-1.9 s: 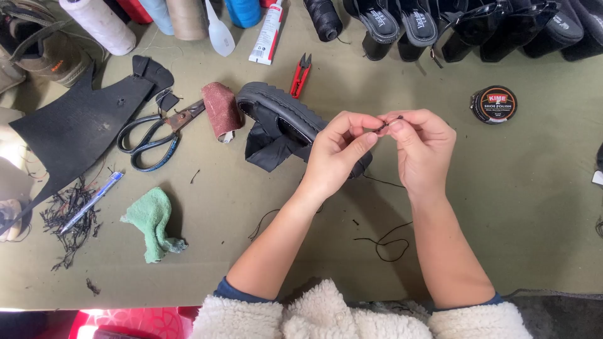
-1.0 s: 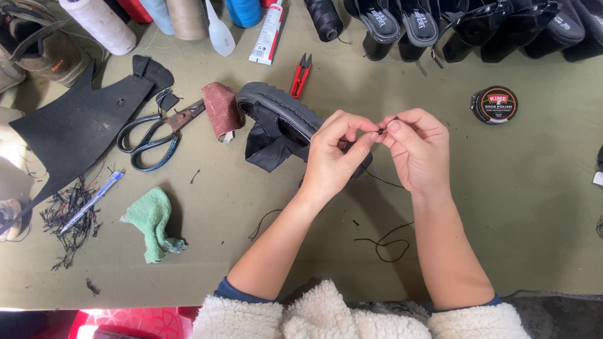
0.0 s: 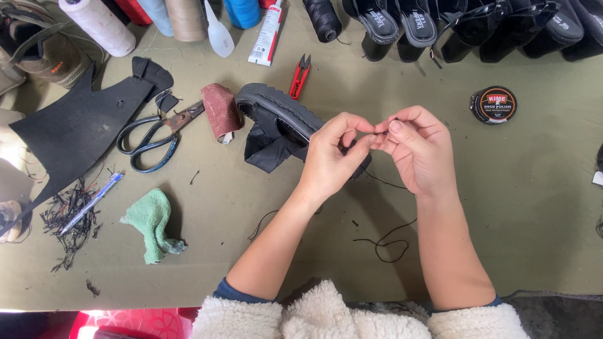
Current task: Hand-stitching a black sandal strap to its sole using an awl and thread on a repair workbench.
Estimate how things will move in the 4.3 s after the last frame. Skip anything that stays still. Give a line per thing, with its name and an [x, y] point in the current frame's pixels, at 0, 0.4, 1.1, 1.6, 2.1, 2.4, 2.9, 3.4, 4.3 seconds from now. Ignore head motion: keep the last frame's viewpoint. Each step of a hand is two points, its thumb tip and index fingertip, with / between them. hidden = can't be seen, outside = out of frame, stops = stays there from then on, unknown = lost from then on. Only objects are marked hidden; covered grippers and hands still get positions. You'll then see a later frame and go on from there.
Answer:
length of black thread: [381, 133] [382, 133] [384, 139] [380, 138] [379, 159] [370, 163] [373, 151] [391, 157] [385, 159]
left hand: [371, 138]/[370, 130] [370, 137]/[370, 130] [374, 143]/[377, 142] [370, 141]/[373, 140] [360, 154]/[374, 163] [357, 156]/[367, 171] [347, 148]/[364, 158] [372, 161]/[383, 163] [374, 160]/[389, 175]
right hand: [393, 124]/[392, 121] [376, 140]/[389, 110] [388, 141]/[395, 119] [378, 140]/[381, 134] [382, 157]/[389, 167] [380, 165]/[386, 173] [388, 152]/[383, 163] [405, 147]/[406, 161] [405, 140]/[406, 159]

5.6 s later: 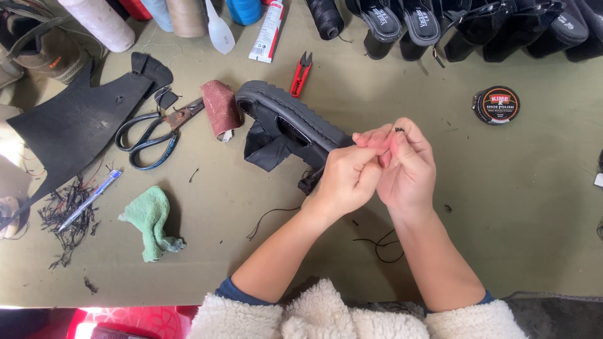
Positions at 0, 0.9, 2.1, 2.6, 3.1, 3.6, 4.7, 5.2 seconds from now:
length of black thread: [398, 131] [375, 127] [377, 136] [374, 181] [368, 182] [388, 112] [388, 117] [388, 120]
red thread snips: [301, 75] [301, 75] [301, 75] [301, 75] [301, 75] hidden [300, 56] outside
left hand: [374, 156]/[383, 171] [360, 143]/[372, 155] [371, 139]/[386, 118] [364, 132]/[376, 138] [372, 133]/[385, 136] [311, 74]/[309, 66] [308, 78]/[303, 79] [308, 7]/[326, 13]
right hand: [392, 125]/[373, 132] [375, 134]/[364, 123] [368, 143]/[362, 148] [366, 143]/[367, 149] [367, 142]/[368, 146] [384, 124]/[375, 129] [389, 125]/[379, 128] [393, 130]/[383, 138]

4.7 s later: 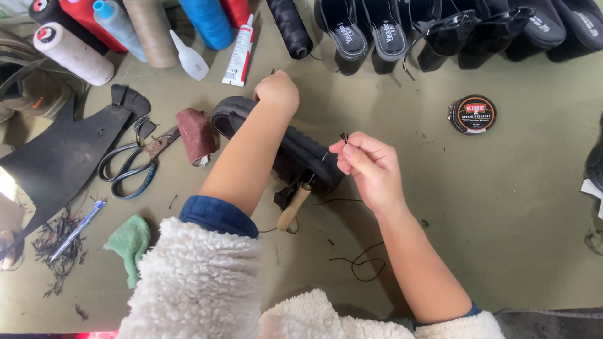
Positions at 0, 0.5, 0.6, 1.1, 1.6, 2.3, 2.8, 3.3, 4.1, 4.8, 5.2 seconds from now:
black platform sandal: [290, 151] [290, 151] [290, 151] [290, 151] [290, 151] [290, 151] [290, 151] [290, 151] [290, 151] [290, 151] [238, 169]
length of black thread: [345, 140] [344, 145] [338, 149] [340, 152] [340, 153] [332, 165] [331, 166] [333, 165] [370, 207] [386, 193] [360, 221]
red thread snips: [272, 73] [243, 38] [243, 123] [309, 175] [318, 175] [318, 178] [320, 178] [320, 183] [218, 231] [209, 247] [209, 247]
left hand: [283, 95]/[278, 95] [237, 49]/[265, 48] [244, 129]/[264, 112] [319, 180]/[318, 179] [324, 178]/[321, 146] [325, 180]/[326, 151] [323, 179]/[330, 155] [326, 186]/[329, 156] [221, 247]/[214, 227] [301, 207]/[279, 217] [299, 213]/[286, 211]
right hand: [346, 148]/[337, 151] [350, 153]/[341, 161] [346, 155]/[337, 160] [352, 156]/[342, 161] [350, 158]/[342, 161] [342, 166]/[342, 178] [341, 166]/[343, 180] [341, 168]/[343, 177] [379, 153]/[372, 160] [396, 191]/[394, 193] [353, 172]/[357, 137]

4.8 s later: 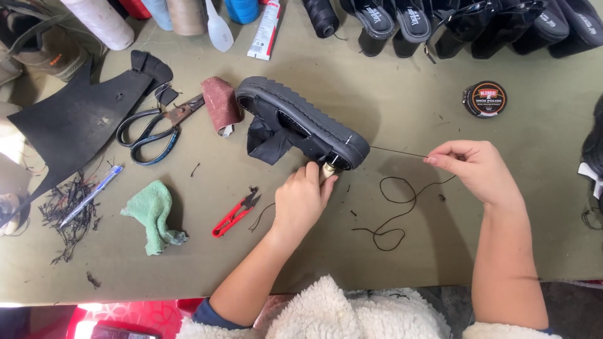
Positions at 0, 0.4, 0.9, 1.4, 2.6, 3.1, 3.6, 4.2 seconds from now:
length of black thread: [424, 157] [394, 187] [395, 184] [386, 162] [380, 150] [382, 150] [410, 144] [373, 165]
right hand: [429, 159]/[426, 162] [392, 138]/[395, 107] [384, 149]/[386, 158] [389, 95]/[383, 91] [402, 72]/[386, 62] [391, 80]/[390, 64] [456, 53]/[445, 56] [379, 77]/[385, 96]

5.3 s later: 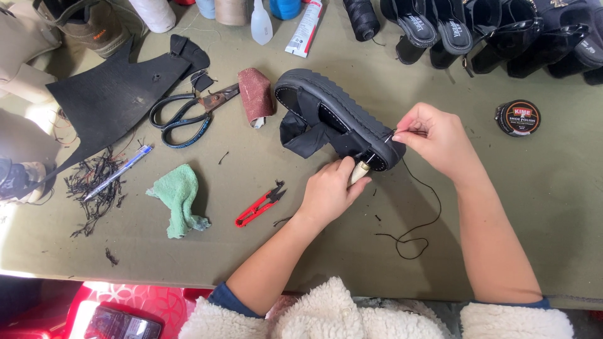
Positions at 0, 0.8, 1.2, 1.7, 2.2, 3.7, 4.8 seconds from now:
length of black thread: [417, 179] [419, 180] [409, 231] stops
right hand: [399, 137]/[400, 129] [407, 140]/[403, 140] [377, 160]/[395, 133] [380, 151]/[394, 135] stops

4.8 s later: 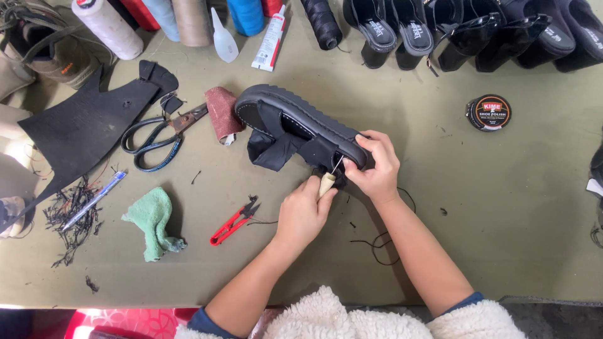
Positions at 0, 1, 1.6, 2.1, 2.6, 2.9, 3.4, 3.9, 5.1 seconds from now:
black platform sandal: [298, 132] [298, 128] [305, 124] [307, 124] [311, 120] [313, 119] stops
wooden-handled awl: [328, 181] [329, 181] [331, 186] [323, 182] [324, 179] [325, 177] [322, 178] [320, 179] [309, 177]
left hand: [334, 191]/[319, 197] [337, 191]/[321, 199] [329, 188]/[335, 209] [330, 192]/[316, 202] [329, 184]/[322, 191] [329, 182]/[326, 191] [327, 184]/[320, 191] [329, 186]/[316, 178] [314, 186]/[310, 173]
right hand: [346, 154]/[358, 139] [349, 150]/[360, 132] [356, 146]/[378, 118] [354, 150]/[375, 118] [353, 151]/[386, 117] [356, 147]/[391, 116] [360, 148]/[397, 119] [361, 146]/[394, 117] [354, 153]/[392, 123]

